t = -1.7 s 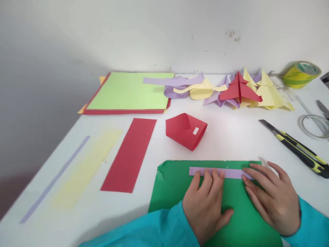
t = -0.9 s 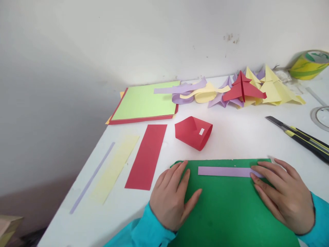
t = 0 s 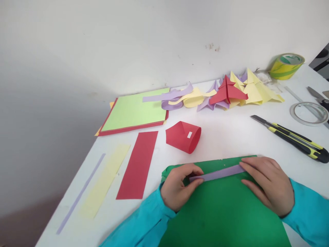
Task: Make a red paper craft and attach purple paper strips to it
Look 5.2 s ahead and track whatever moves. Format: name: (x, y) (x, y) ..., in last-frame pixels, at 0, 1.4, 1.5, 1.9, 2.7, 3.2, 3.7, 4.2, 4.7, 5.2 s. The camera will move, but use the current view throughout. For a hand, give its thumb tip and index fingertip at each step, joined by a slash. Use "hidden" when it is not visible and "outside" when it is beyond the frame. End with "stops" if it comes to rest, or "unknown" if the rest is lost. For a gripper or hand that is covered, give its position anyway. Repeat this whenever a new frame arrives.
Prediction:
folded purple paper strip: (218, 174) (222, 179) (222, 180) (224, 177) (224, 172) (221, 169) (236, 153) (230, 158) stops
left hand: (201, 178)/(204, 178) (215, 186)/(207, 169) (216, 183)/(208, 175) (211, 171)/(209, 175) (203, 164)/(207, 175) (211, 171)/(212, 178) (220, 163)/(221, 164) (220, 166)/(222, 170) (217, 162)/(220, 170) (221, 165)/(223, 174)
right hand: (244, 178)/(239, 166) (243, 180)/(247, 187) (241, 184)/(245, 188) (242, 180)/(245, 186) (243, 177)/(249, 185) (246, 171)/(249, 172) (217, 167)/(217, 168) (219, 166)/(223, 176) (222, 159)/(224, 169) (221, 163)/(225, 175)

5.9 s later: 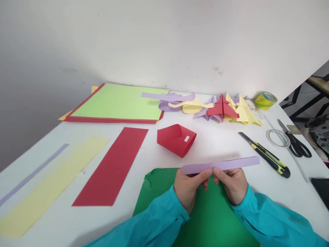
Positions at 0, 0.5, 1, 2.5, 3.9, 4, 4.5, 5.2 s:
folded purple paper strip: (221, 165) (224, 166) (230, 167) (236, 164) (236, 165) stops
left hand: (214, 168)/(210, 177) (214, 169)/(212, 179) (211, 168)/(211, 179) (211, 167)/(210, 176) (214, 171)/(212, 181) (214, 171)/(211, 181) (215, 171)/(211, 182) (213, 170)/(196, 177)
right hand: (213, 169)/(216, 182) (214, 172)/(213, 180) (214, 169)/(215, 175) (217, 165)/(218, 174) (215, 167)/(216, 176) (215, 167)/(216, 176) (212, 173)/(213, 178) (213, 170)/(216, 179)

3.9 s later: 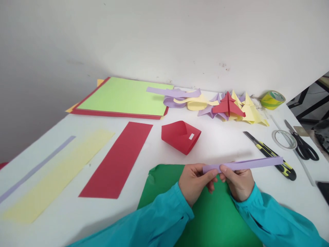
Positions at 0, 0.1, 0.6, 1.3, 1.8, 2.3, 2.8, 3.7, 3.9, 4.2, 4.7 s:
folded purple paper strip: (243, 165) (243, 165) (244, 166) (245, 167) (243, 165) (245, 163) (241, 164) (234, 165) (232, 165) (229, 167) (225, 167)
left hand: (220, 170)/(217, 180) (220, 170)/(216, 180) (220, 170)/(216, 181) (219, 169)/(200, 175) (218, 167)/(201, 173) (221, 171)/(215, 172) (219, 168)/(212, 178) (219, 170)/(212, 181) (217, 170)/(211, 177) (221, 173)/(220, 180) (218, 170)/(216, 181)
right hand: (221, 166)/(221, 175) (221, 166)/(221, 175) (217, 171)/(218, 177) (218, 169)/(220, 178) (220, 168)/(222, 178) (221, 167)/(223, 178) (222, 166)/(227, 179) (226, 163)/(225, 178) (227, 161)/(225, 175) (222, 167)/(220, 180) (220, 169)/(222, 179)

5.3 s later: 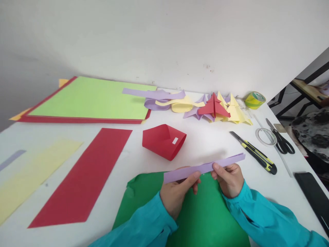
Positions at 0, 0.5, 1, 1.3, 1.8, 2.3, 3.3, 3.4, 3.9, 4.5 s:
folded purple paper strip: (206, 168) (199, 173) (195, 173) (194, 173) (193, 172) (198, 172) (191, 172) (191, 172) (191, 168) (201, 175)
left hand: (200, 172)/(198, 183) (202, 173)/(200, 187) (201, 172)/(197, 187) (201, 172)/(197, 186) (200, 173)/(197, 185) (201, 173)/(199, 185) (201, 172)/(196, 182) (200, 172)/(196, 181) (199, 169)/(195, 180) (207, 178)/(202, 190)
right hand: (213, 165)/(213, 174) (210, 168)/(210, 181) (217, 160)/(218, 170) (220, 158)/(220, 168) (231, 153)/(221, 166) (206, 176)/(207, 179) (225, 163)/(227, 163) (228, 161)/(230, 163) (231, 161)/(227, 161) (205, 179)/(208, 185)

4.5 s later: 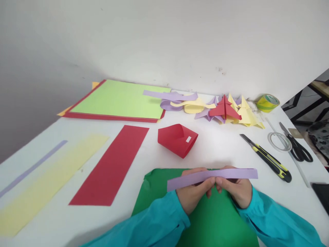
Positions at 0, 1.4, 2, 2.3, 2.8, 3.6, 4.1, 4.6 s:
folded purple paper strip: (212, 174) (244, 156) (215, 168) (206, 169) (213, 178) (218, 179) (216, 167) (212, 159)
left hand: (218, 177)/(213, 189) (209, 168)/(200, 175) (218, 180)/(211, 163) (213, 170)/(212, 170) (219, 177)/(216, 174) (214, 179)/(217, 182) (203, 164)/(207, 167) (194, 155)/(198, 158)
right hand: (216, 178)/(218, 185) (251, 156)/(252, 166) (225, 169)/(227, 183) (230, 164)/(233, 193) (219, 179)/(219, 186) (224, 181)/(219, 181) (238, 166)/(229, 165) (240, 158)/(235, 158)

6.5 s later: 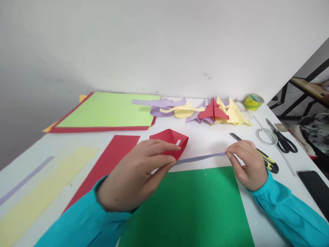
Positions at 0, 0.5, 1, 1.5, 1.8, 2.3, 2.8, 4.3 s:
folded purple paper strip: (193, 159) (197, 149) (195, 143) (210, 177) (210, 177) (206, 181) (204, 179) (188, 175)
black and yellow utility knife: (259, 154) (259, 154) (259, 154) (259, 154) (259, 154) (259, 154) (259, 154) (252, 159)
left hand: (170, 160)/(176, 166) (159, 157)/(165, 157) (165, 161)/(148, 173) (199, 178)/(200, 180) (203, 193)/(203, 177) (192, 187)/(194, 182) (199, 180)/(198, 181) (210, 175)/(214, 173)
right hand: (229, 153)/(225, 155) (236, 143)/(233, 145) (234, 153)/(227, 153) (228, 177)/(221, 174) (227, 178)/(224, 178) (223, 180)/(220, 171) (228, 175)/(224, 176) (263, 171)/(258, 159)

